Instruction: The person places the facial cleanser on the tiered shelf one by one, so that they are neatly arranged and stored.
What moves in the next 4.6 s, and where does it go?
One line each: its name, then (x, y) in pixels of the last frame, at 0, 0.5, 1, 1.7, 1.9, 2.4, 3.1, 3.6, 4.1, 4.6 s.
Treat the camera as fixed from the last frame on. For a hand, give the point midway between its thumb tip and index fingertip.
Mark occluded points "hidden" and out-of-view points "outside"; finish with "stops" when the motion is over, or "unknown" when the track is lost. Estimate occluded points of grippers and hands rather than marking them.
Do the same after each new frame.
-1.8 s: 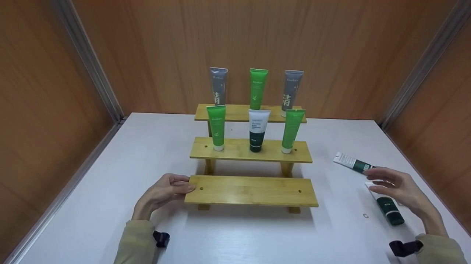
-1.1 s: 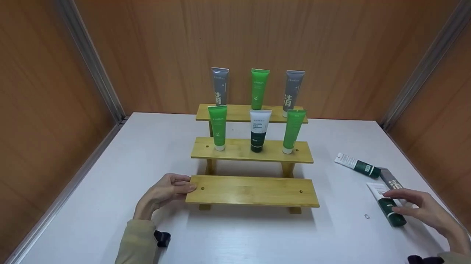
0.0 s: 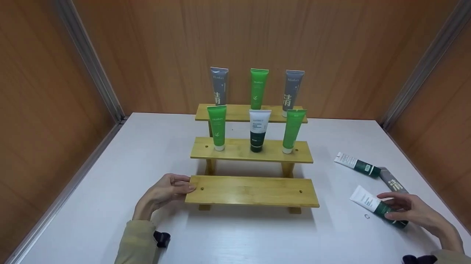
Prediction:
white and dark green cleanser tube: (378, 207) (379, 207) (377, 202) (369, 191) (366, 189) (355, 181) (338, 173) (326, 167) (314, 161) (302, 155)
right hand: (378, 207) (377, 207) (374, 203) (367, 194) (364, 190) (353, 183) (335, 174) (322, 168) (309, 162) (298, 157)

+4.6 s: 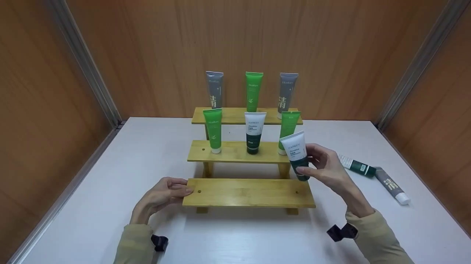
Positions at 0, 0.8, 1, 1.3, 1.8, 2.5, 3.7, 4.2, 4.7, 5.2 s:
white and dark green cleanser tube: (297, 156) (276, 154) (270, 155) (260, 158) (240, 161) (217, 171) (213, 174) stops
right hand: (293, 158) (272, 154) (266, 155) (255, 156) (235, 160) (212, 169) (209, 173) (228, 169) (279, 164) (325, 160)

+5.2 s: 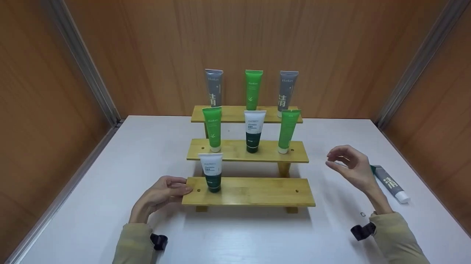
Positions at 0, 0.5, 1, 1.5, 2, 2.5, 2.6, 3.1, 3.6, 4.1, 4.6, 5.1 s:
white and dark green cleanser tube: (353, 163) (353, 163) (353, 163) (352, 163) (351, 164) (346, 171) (346, 171) (346, 177) stops
right hand: (325, 159) (343, 159) (351, 164) (352, 166) (352, 168) (349, 171) (348, 171) (347, 172) (345, 175) stops

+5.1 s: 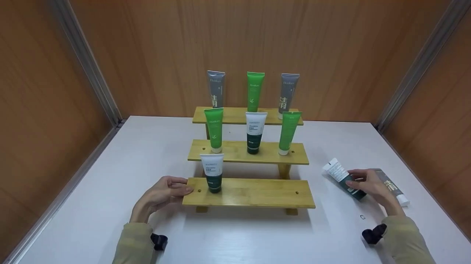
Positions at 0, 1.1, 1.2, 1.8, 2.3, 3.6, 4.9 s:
white and dark green cleanser tube: (344, 179) (337, 166) (336, 166) (329, 162) (316, 162) (276, 169) (256, 173)
right hand: (343, 178) (335, 166) (334, 165) (326, 161) (312, 161) (273, 167) (253, 171)

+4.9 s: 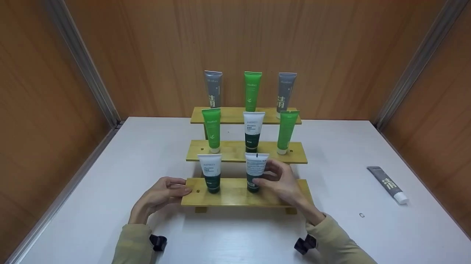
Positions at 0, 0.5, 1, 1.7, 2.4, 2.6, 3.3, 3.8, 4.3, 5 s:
grey cleanser tube with white cap: (387, 184) (387, 184) (387, 184) (387, 184) (387, 184) (385, 182) (379, 182) (361, 184) (351, 189) (339, 192)
right hand: (252, 171) (252, 171) (257, 169) (337, 167) (371, 175) (374, 176) (369, 180) (357, 179) (344, 181) (329, 186)

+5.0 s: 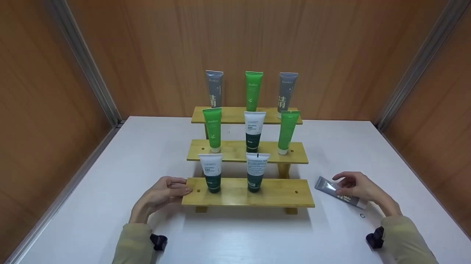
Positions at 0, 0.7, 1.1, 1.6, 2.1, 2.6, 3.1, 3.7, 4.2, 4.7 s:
grey cleanser tube with white cap: (340, 193) (333, 190) (331, 183) (330, 177) (327, 174) (319, 171) (310, 172) (295, 173) stops
right hand: (330, 187) (325, 183) (326, 176) (326, 172) (324, 168) (316, 166) (306, 166) (293, 170) (290, 170) (289, 168)

